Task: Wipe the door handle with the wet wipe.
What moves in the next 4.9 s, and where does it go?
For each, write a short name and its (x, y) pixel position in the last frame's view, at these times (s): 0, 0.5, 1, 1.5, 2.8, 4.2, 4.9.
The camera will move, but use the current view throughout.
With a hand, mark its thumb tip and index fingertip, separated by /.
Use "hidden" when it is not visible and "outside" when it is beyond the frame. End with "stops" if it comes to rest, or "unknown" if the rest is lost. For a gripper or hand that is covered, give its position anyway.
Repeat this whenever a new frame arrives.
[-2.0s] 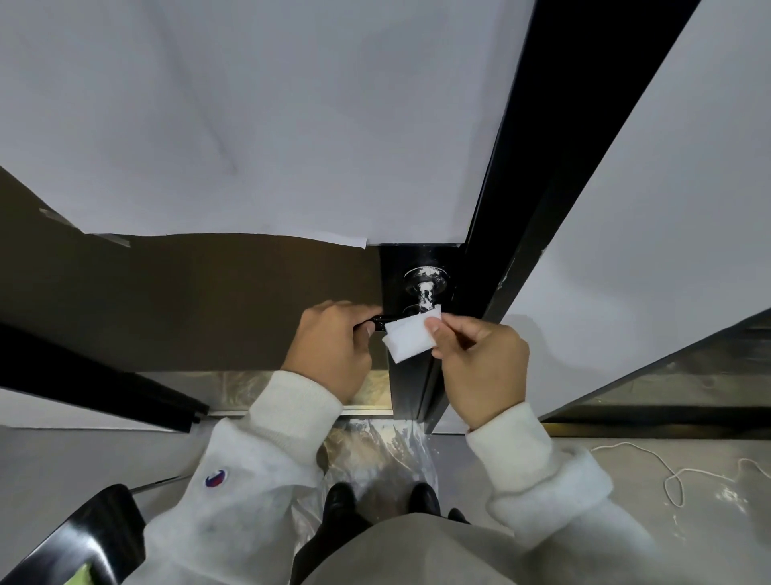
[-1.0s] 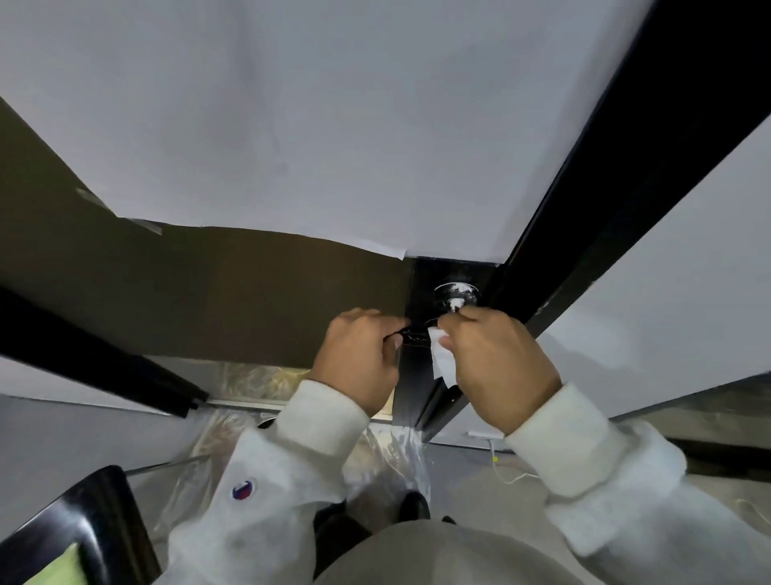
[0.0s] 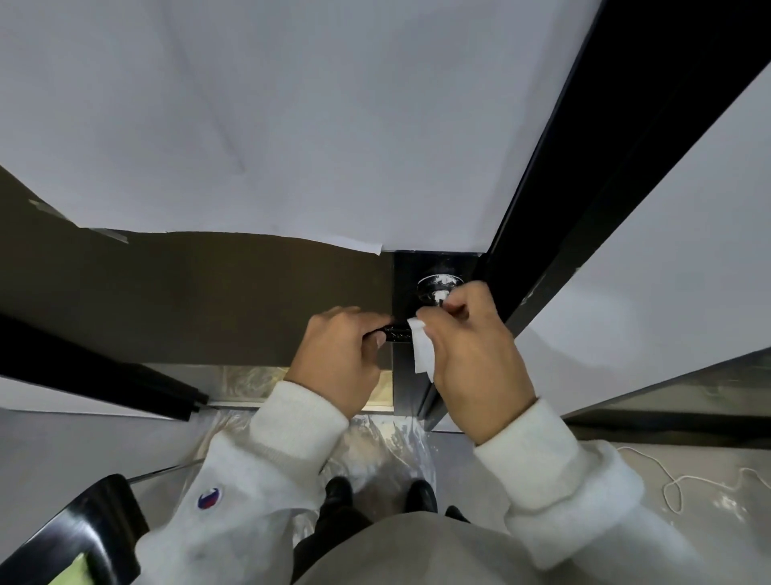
white wet wipe: (422, 346) (411, 346) (405, 334) (431, 337) (459, 342) (439, 316) (438, 315)
left hand: (373, 332)/(396, 321) (366, 332)/(392, 327) (366, 335)/(384, 346) (373, 330)/(397, 314) (329, 363)/(330, 337) (382, 321)/(391, 323) (381, 323)/(389, 325)
right hand: (436, 333)/(431, 329) (424, 349)/(417, 345) (424, 316)/(406, 332) (452, 335)/(447, 307) (474, 337)/(442, 342) (438, 297)/(422, 303) (434, 294)/(418, 301)

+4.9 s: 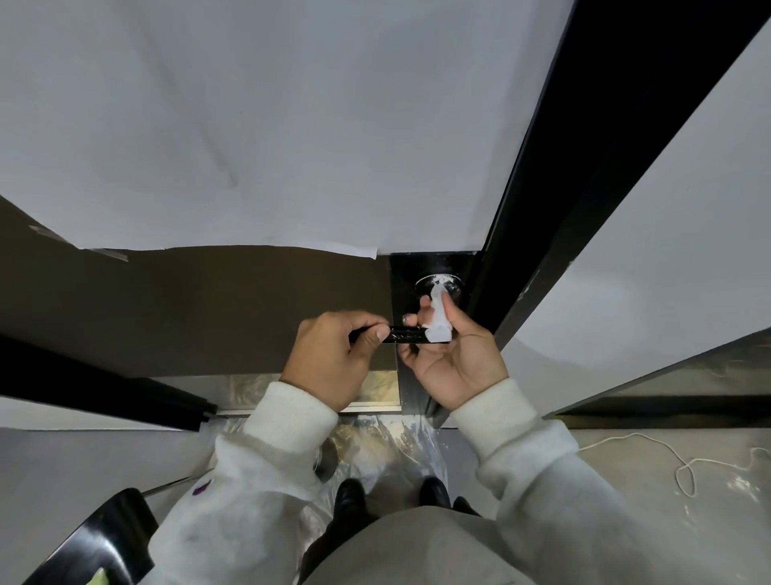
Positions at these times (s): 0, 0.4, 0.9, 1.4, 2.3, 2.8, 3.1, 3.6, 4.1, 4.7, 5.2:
white wet wipe: (438, 315) (434, 316) (439, 302) (438, 309) (439, 311) (437, 309) (431, 306) (440, 324) (460, 348) (439, 343) (443, 343)
right hand: (433, 294)/(418, 302) (435, 300)/(451, 321) (430, 301)/(456, 317) (427, 307)/(432, 294) (431, 290)/(437, 292) (432, 290)/(437, 298) (434, 293)/(442, 301) (434, 310)/(439, 311) (451, 338)/(447, 332) (450, 333)/(453, 340) (466, 357)/(445, 341)

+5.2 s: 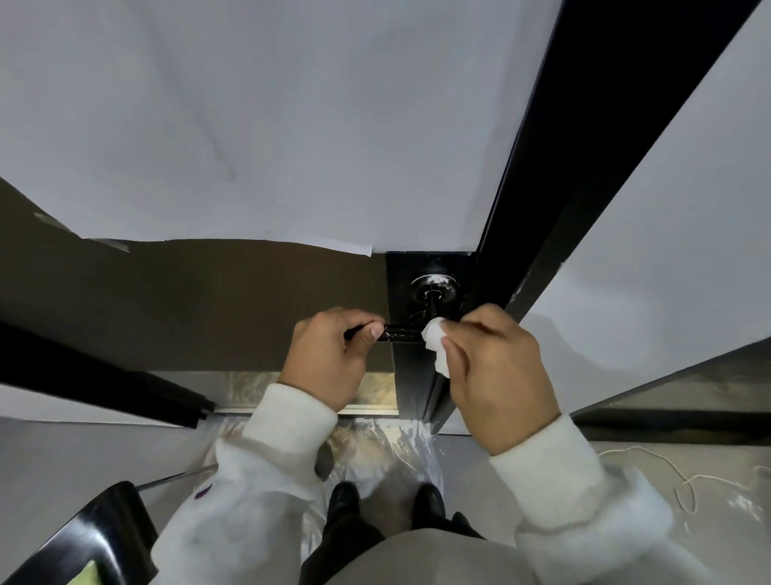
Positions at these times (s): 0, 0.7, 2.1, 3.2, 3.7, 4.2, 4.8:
white wet wipe: (436, 343) (416, 304) (427, 303) (439, 326) (434, 302) (435, 299) (443, 309)
right hand: (458, 356)/(437, 340) (431, 294)/(438, 297) (424, 292)/(436, 294) (456, 307)/(445, 312) (425, 296)/(444, 305) (434, 287)/(440, 310) (441, 302)/(444, 309)

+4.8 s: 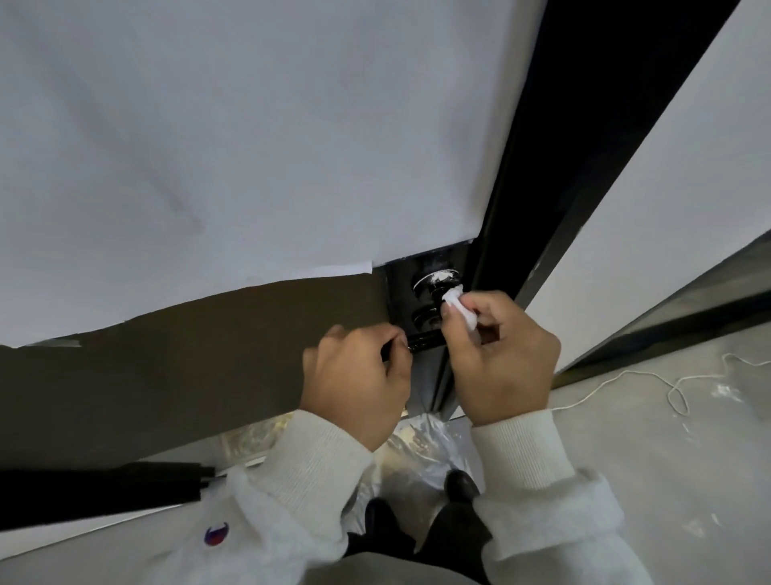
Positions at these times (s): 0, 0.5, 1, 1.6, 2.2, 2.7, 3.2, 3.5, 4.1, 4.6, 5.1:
white wet wipe: (459, 306) (434, 285) (447, 281) (446, 288) (420, 300) (439, 285) (423, 283) (434, 278) hidden hidden hidden
left hand: (401, 334)/(412, 341) (393, 333)/(411, 308) (397, 349)/(408, 345) (398, 351)/(410, 342) (402, 348)/(419, 334) (406, 362)/(401, 319) (388, 336)/(380, 279) (424, 301)/(433, 290) (437, 287)/(440, 275) (419, 303)/(423, 282) (426, 293)/(421, 300)
right hand: (456, 300)/(460, 306) (436, 299)/(437, 273) (456, 286)/(451, 275) (461, 280)/(458, 274) (447, 290)/(426, 297) (451, 292)/(446, 269) (405, 303)/(398, 300) (444, 307)/(439, 284) (467, 318)/(460, 295) (444, 294)/(431, 275) (438, 288)/(430, 276)

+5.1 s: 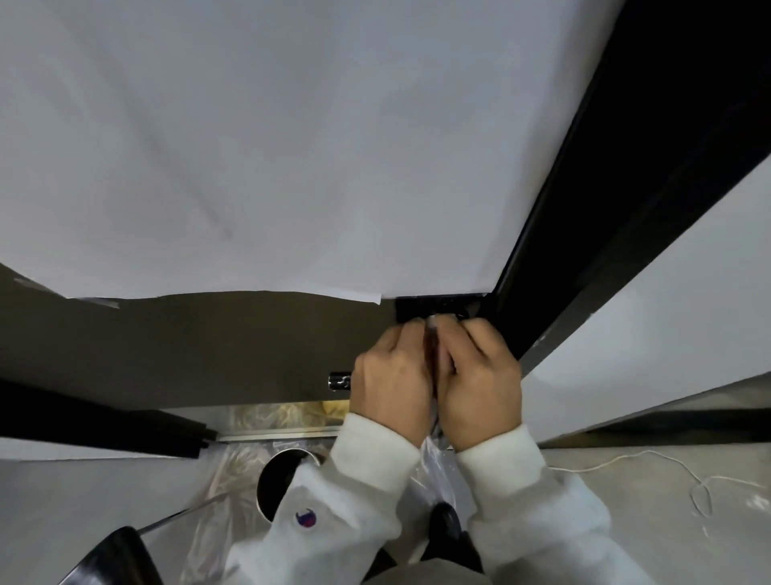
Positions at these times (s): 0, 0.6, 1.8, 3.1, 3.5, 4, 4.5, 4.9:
white wet wipe: hidden hidden (441, 370) (442, 402) (441, 358) (432, 350) (424, 342) (427, 344)
left hand: (432, 335)/(428, 338) (468, 337)/(468, 329) (393, 364)/(396, 372) (373, 361)/(380, 359) (373, 362)/(375, 373) (375, 361)/(376, 380) stops
right hand: (446, 332)/(442, 317) (471, 354)/(464, 336) (441, 345)/(429, 350) (441, 392)/(417, 393) (448, 385)/(451, 358) (456, 383)/(460, 349) (425, 344)/(420, 349) (415, 339)/(413, 341)

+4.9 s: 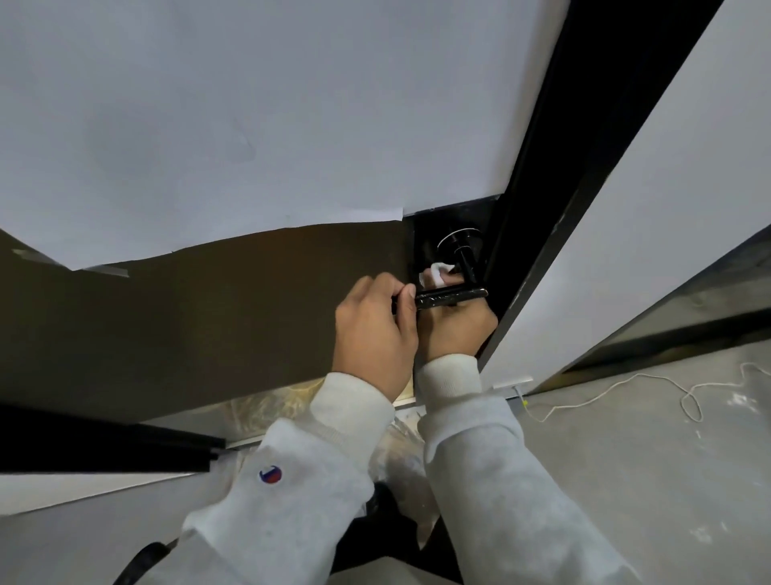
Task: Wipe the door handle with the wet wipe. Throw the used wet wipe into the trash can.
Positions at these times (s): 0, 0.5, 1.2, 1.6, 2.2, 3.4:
white wet wipe: (438, 274) (434, 281) (425, 319) (398, 326) (359, 304) (291, 479)
left hand: (404, 284)/(402, 304) (403, 286)/(401, 306) (355, 303)/(359, 292) (381, 341)/(388, 334) (350, 317)/(354, 309) (306, 538)/(310, 538)
right hand: (428, 267)/(425, 271) (429, 275)/(433, 280) (418, 317)/(420, 314) (405, 323)/(394, 323) (362, 326)/(349, 324) (327, 488)/(331, 486)

